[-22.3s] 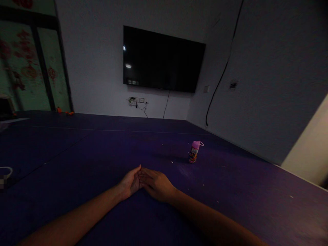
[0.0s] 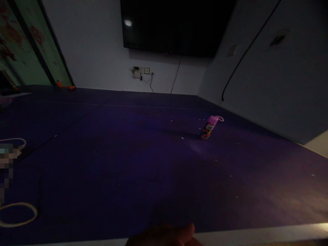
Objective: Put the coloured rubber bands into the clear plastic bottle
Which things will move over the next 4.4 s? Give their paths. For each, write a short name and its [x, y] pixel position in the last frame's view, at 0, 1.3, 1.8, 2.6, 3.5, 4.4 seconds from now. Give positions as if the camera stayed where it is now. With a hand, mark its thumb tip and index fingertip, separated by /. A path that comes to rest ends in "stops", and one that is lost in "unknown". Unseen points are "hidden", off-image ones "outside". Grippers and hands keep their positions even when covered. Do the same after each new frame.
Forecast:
clear plastic bottle with label: [208, 131] [208, 131] [207, 129] [151, 141] [150, 136] [148, 135]
pink bottle cap with loop: [213, 120] [213, 120] [212, 119] [158, 148] [160, 135] [159, 134]

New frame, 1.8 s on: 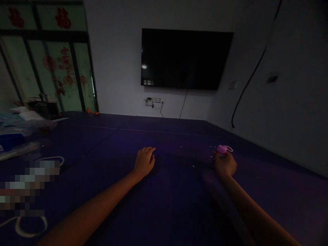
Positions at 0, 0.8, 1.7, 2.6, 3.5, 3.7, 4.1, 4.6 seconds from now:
clear plastic bottle with label: [218, 159] [163, 167] [162, 162] [160, 161] [160, 162] [160, 162] [159, 161] [158, 159]
pink bottle cap with loop: [222, 149] [169, 175] [171, 162] [170, 161] [170, 163] [170, 163] [169, 162] [186, 155]
left hand: [153, 157]/[156, 150] [163, 167]/[165, 157] [159, 166]/[161, 159] [157, 163]/[159, 158] [155, 164]/[158, 159] [155, 164]/[159, 159] [155, 164]/[158, 159] [153, 163]/[156, 157]
right hand: [215, 151]/[220, 152] [168, 172]/[165, 166] [168, 164]/[168, 159] [167, 166]/[170, 154] [168, 167]/[165, 157] [167, 166]/[168, 155] [169, 165]/[165, 158] [186, 156]/[186, 148]

